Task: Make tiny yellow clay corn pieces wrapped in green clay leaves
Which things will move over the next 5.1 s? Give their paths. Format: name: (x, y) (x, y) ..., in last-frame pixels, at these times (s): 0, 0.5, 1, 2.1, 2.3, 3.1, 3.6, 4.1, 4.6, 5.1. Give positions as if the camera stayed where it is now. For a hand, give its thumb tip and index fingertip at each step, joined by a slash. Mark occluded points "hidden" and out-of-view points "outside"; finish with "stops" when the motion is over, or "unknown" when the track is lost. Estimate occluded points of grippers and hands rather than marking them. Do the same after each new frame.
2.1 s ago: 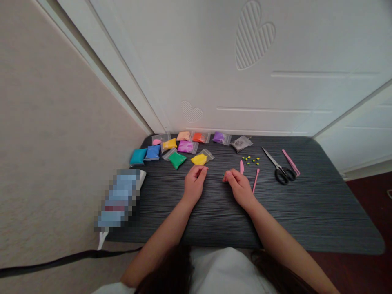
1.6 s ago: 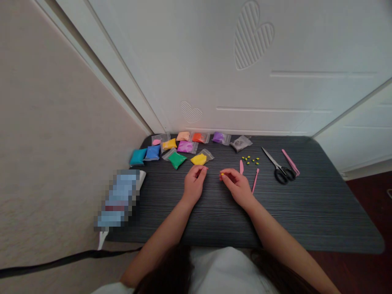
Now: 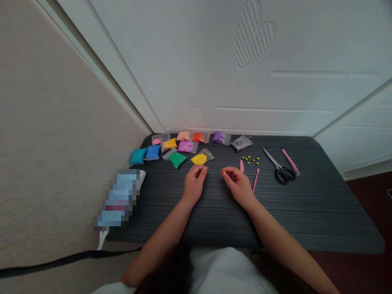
left hand: (206, 169)/(208, 170) (206, 169)/(208, 170) (206, 169)/(208, 170) (206, 169)/(208, 170) (206, 169)/(208, 170) (206, 169)/(208, 170) (206, 169)/(208, 170) (204, 168)/(203, 158) (208, 169)/(206, 158) (210, 164)/(208, 153)
right hand: (224, 175)/(222, 171) (224, 176)/(225, 176) (227, 174)/(226, 180) (228, 173)/(223, 169) (228, 173)/(224, 170) (228, 173)/(225, 178) (227, 173)/(222, 168) (224, 175)/(223, 173) (224, 176)/(223, 172) (226, 178)/(227, 178)

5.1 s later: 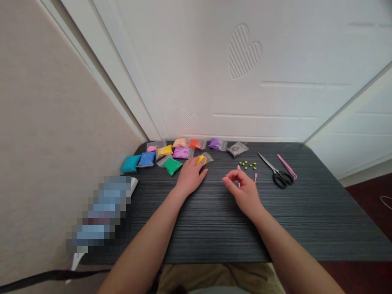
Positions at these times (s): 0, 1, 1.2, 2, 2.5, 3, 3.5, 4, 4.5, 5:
right hand: (225, 181)/(226, 181) (220, 205)/(214, 197) (220, 206)/(214, 196) (221, 202)/(216, 191) (219, 198)/(218, 192) (217, 195)/(216, 194) (220, 203)/(215, 195) (219, 205)/(215, 195) (218, 207)/(214, 195) (216, 209)/(214, 195)

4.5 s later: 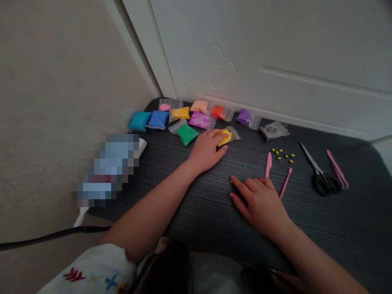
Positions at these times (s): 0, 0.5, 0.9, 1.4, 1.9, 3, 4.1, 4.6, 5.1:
right hand: (235, 196)/(231, 181) (232, 199)/(231, 181) (239, 192)/(236, 176) (236, 185)/(234, 185) (239, 190)/(235, 182) (236, 195)/(231, 183) (234, 196)/(231, 181) (238, 190)/(235, 175) (239, 183)/(236, 172)

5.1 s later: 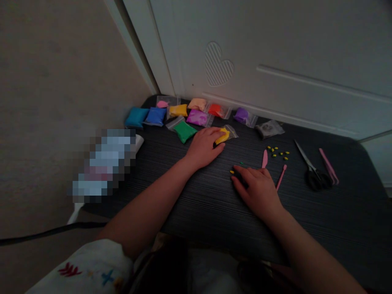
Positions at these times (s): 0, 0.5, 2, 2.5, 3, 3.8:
right hand: (236, 179)/(233, 169) (242, 172)/(237, 170) unknown

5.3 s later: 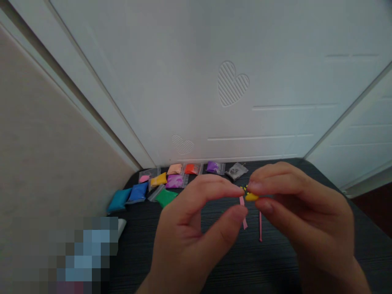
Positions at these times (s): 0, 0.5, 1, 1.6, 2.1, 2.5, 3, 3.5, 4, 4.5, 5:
small yellow clay piece: (251, 198) (248, 196) (239, 189) (215, 236) stops
bag of green clay: (165, 196) (165, 196) (165, 196) (165, 196) (165, 196) (165, 196) (130, 220) (123, 220) hidden (222, 228) (222, 232)
left hand: (239, 207)/(244, 194) (236, 207)/(243, 196) (211, 185)/(215, 175) (134, 156)/(140, 151) (145, 165)/(149, 162) unknown
right hand: (257, 206)/(252, 195) (253, 205)/(251, 191) (247, 194)/(241, 188) (217, 236)/(214, 237) (217, 235)/(213, 236) (227, 216)/(222, 214) (226, 214)/(223, 208) (227, 208)/(225, 209) (226, 211)/(223, 212) (227, 209)/(227, 210) (229, 210)/(228, 206)

